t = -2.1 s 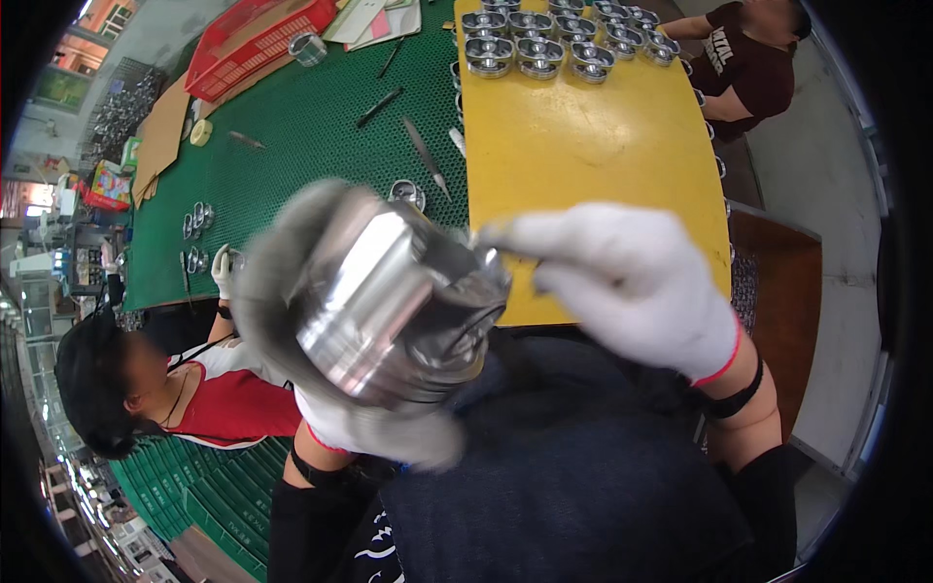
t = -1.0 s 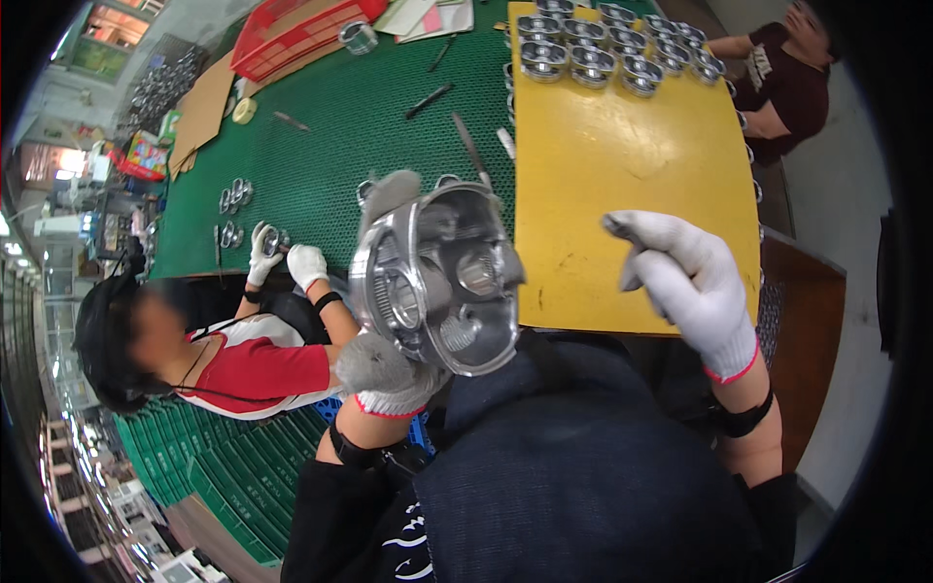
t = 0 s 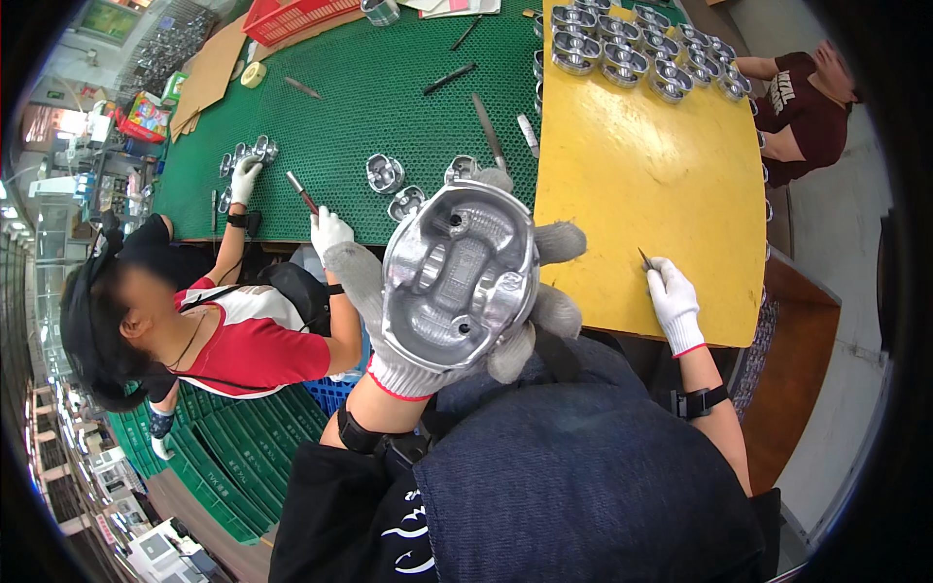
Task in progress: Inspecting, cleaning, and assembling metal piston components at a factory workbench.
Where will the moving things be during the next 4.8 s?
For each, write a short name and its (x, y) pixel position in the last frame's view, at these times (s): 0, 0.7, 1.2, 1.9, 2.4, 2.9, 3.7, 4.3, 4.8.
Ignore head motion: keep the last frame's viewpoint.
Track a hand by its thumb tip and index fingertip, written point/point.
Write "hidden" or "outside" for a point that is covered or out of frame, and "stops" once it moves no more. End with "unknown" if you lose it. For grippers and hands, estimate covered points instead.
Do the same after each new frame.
small metal deburring tool: (646, 261) (644, 259) (652, 269) hidden hidden hidden hidden (606, 327) (621, 278)
silver metal piston: (459, 274) (487, 247) (367, 192) (369, 201) stops
silver metal piston: (669, 82) (669, 82) (669, 82) (669, 82) (655, 111) (509, 263) (564, 455) (565, 387) (609, 373)
left hand: (348, 225)/(514, 187) (346, 209)/(527, 173) (355, 195)/(362, 191) (385, 277)/(386, 267) (425, 333)/(408, 309) (543, 291)/(487, 192) (559, 497)/(509, 301) (595, 440)/(515, 242) (581, 433)/(561, 285)
right hand: (651, 272)/(650, 264) (649, 270)/(649, 262) (654, 279)/(655, 271) (684, 129)/(681, 111) (670, 120)/(668, 120) (659, 278)/(603, 231) (642, 373)/(623, 356) (685, 332)/(652, 312) (615, 347)/(604, 323)

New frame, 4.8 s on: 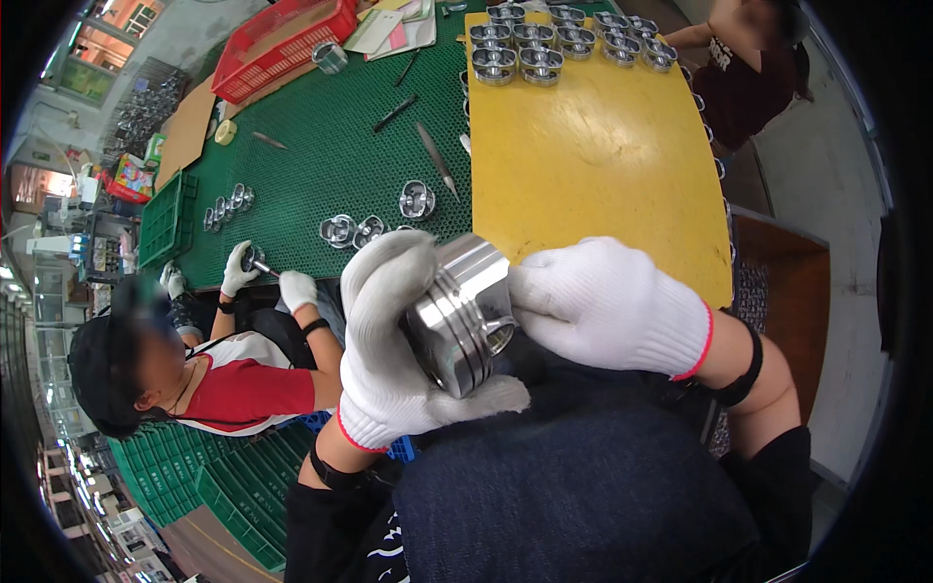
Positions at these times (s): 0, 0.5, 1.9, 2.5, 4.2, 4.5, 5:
small metal deburring tool: (552, 260) (573, 247) (612, 249) (598, 254) (651, 286) (661, 273) (613, 220)
silver metal piston: (459, 313) (327, 272) (257, 199) (329, 234) hidden hidden (372, 233)
silver metal piston: (541, 66) (541, 66) (541, 66) (541, 66) (527, 100) (602, 142) (608, 222)
silver metal piston: (494, 64) (494, 64) (494, 64) (494, 64) (471, 77) (564, 177) (565, 237)
silver metal piston: (490, 36) (490, 36) (490, 36) (490, 36) (493, 49) (523, 117) (543, 170)
silver metal piston: (534, 36) (534, 36) (534, 36) (534, 36) (536, 61) (566, 104) (598, 168)
left hand: (513, 407)/(413, 249) (288, 304)/(349, 209) (248, 205)/(319, 174) (331, 239)/(337, 232) (522, 95)/(520, 67) (550, 161)/(576, 137) (558, 222)/(595, 215)
right hand: (524, 314)/(514, 295) (589, 254)/(582, 243) (615, 258)/(615, 250) (599, 264)/(602, 256) (659, 294)/(644, 291) (669, 279)/(656, 277) (632, 251)/(626, 226)

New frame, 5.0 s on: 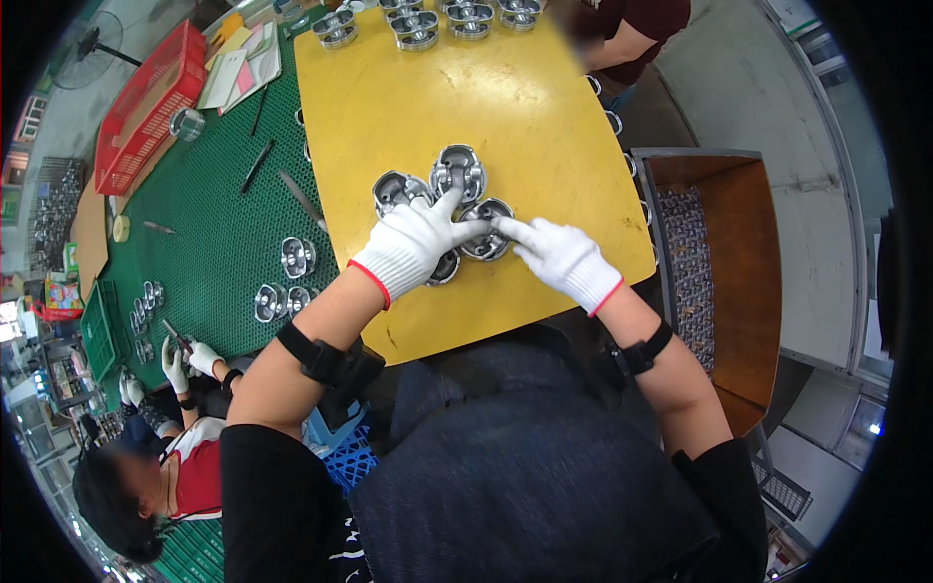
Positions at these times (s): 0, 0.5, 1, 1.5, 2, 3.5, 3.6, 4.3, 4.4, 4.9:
small metal deburring tool: (493, 223) (489, 236) (341, 377) (343, 376) (345, 375) (468, 297) (470, 302) (311, 373) (311, 389) hidden
silver metal piston: (485, 229) (420, 279) (293, 425) (300, 431) (286, 425) (245, 289) (245, 281) (230, 292) stops
silver metal piston: (439, 264) (410, 282) (354, 317) (354, 317) (354, 317) (416, 292) (413, 296) (251, 334) (243, 352) (278, 405)
left hand: (429, 248)/(469, 225) (399, 376)/(341, 291) (288, 485)/(272, 320) (345, 483)/(239, 370) (333, 497)/(256, 326) (233, 297)/(235, 289) (231, 288)/(232, 279) (235, 393)/(220, 260) (263, 420)/(218, 289) (317, 479)/(240, 314)
right hand: (521, 250)/(508, 225) (465, 283)/(467, 265) (418, 353)/(352, 350) (395, 404)/(360, 387) (428, 359)/(376, 353) (452, 314)/(452, 302) (451, 324)/(449, 314) (309, 374)/(297, 347) (319, 398)/(294, 366) (377, 342)/(328, 338)

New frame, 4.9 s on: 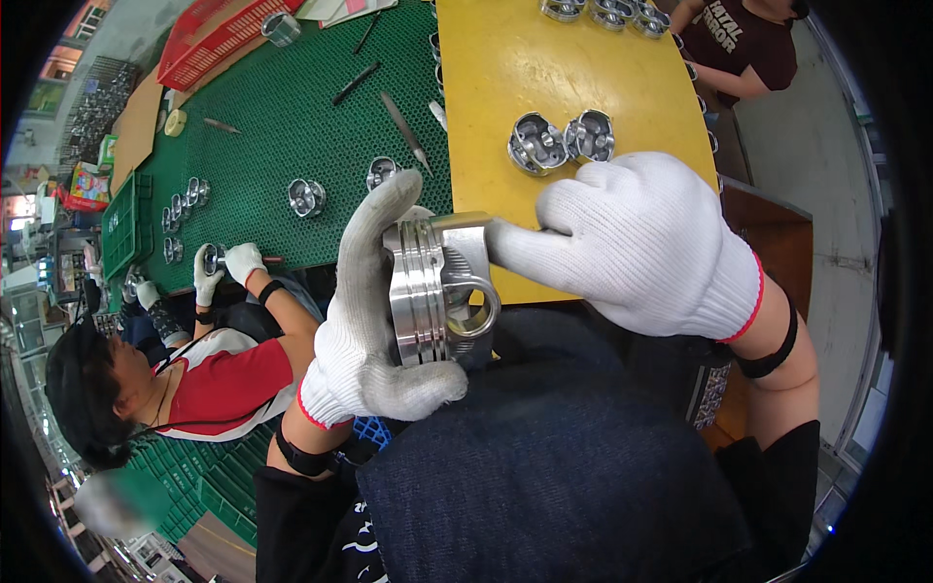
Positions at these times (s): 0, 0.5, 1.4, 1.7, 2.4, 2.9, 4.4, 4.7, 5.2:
small metal deburring tool: hidden hidden hidden (482, 238) (549, 229) (557, 227) (477, 292) (482, 284) (493, 269)
silver metal piston: (442, 289) (451, 296) (444, 292) (345, 276) (313, 269) (272, 252) hidden (312, 205) (312, 205)
silver metal piston: (536, 144) (536, 144) (536, 144) (536, 144) (536, 144) (536, 144) (374, 220) (338, 266) (476, 298)
left hand: (476, 391)/(382, 186) (502, 388)/(412, 224) (495, 381)/(382, 222) (242, 330)/(328, 188) (298, 233)/(405, 197) (212, 236)/(307, 166) (310, 240)/(288, 169) (370, 380)/(321, 190) (491, 379)/(424, 188)
right hand: (568, 244)/(517, 226) (535, 298)/(512, 278) (530, 290)/(511, 274) (519, 254)/(486, 222) (560, 236)/(560, 230) (565, 233)/(567, 230) (477, 305)/(448, 266) (510, 303)/(442, 255) (575, 260)/(531, 245)

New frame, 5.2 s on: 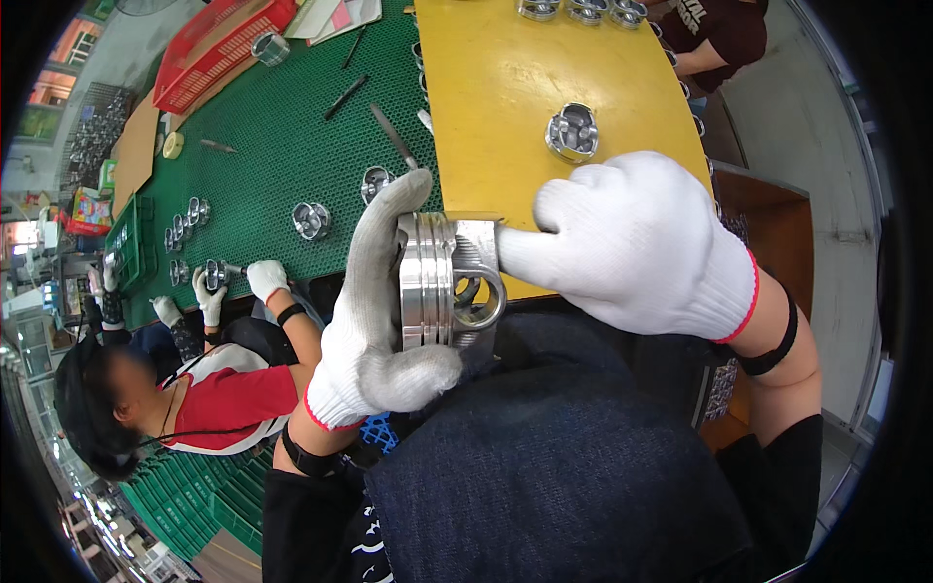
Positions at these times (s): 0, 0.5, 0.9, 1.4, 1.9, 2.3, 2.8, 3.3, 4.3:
small metal deburring tool: (469, 260) (478, 240) (502, 258) (502, 230) (502, 211) (549, 249) (577, 233) (579, 165) hidden
silver metal piston: (449, 289) (387, 294) (444, 287) (439, 299) (310, 259) (307, 252) (344, 240) (341, 239) (320, 226)
silver metal piston: (571, 133) (571, 133) (571, 133) (571, 133) (571, 133) (571, 133) (571, 133) (536, 155) (439, 276)
left hand: (469, 371)/(403, 188) (370, 381)/(293, 202) (490, 369)/(401, 192) (513, 392)/(388, 231) (378, 368)/(273, 201) (283, 258)/(298, 246) (327, 243)/(329, 235) (346, 226)/(320, 199) (487, 376)/(402, 201)
right hand: (559, 247)/(511, 236) (562, 267)/(499, 221) (595, 251)/(551, 233) (510, 299)/(475, 274) (531, 227)/(502, 203) (564, 262)/(560, 248) (588, 248)/(586, 229) (563, 182)/(565, 180) (559, 253)/(515, 221)

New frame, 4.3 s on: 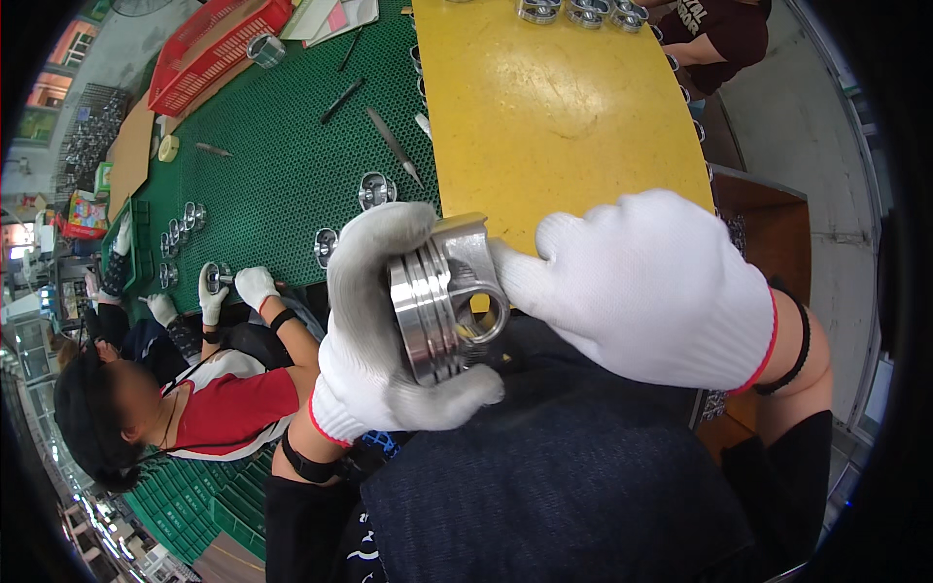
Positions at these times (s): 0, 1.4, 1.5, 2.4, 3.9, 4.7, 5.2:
small metal deburring tool: hidden (461, 258) (533, 200) (609, 209) (613, 200) (625, 187) hidden
silver metal piston: (446, 299) (402, 302) (350, 263) (304, 218) hidden hidden hidden
silver metal piston: (539, 9) (539, 9) (539, 9) (539, 9) (539, 9) (553, 170) (534, 218)
silver metal piston: outside outside outside outside outside (567, 142) (565, 171)
silver metal piston: outside outside outside outside outside (505, 118) (509, 158)
left hand: (491, 391)/(409, 224) (497, 396)/(296, 237) (258, 349)/(347, 194) (290, 220)/(295, 207) (501, 6)/outside (527, 158)/(548, 141) (470, 228)/(463, 189)
right hand: (562, 273)/(520, 241) (519, 282)/(475, 255) (563, 233)/(529, 196) (609, 220)/(607, 202) (627, 204)/(622, 188) (632, 195)/(628, 180) (567, 263)/(551, 247)

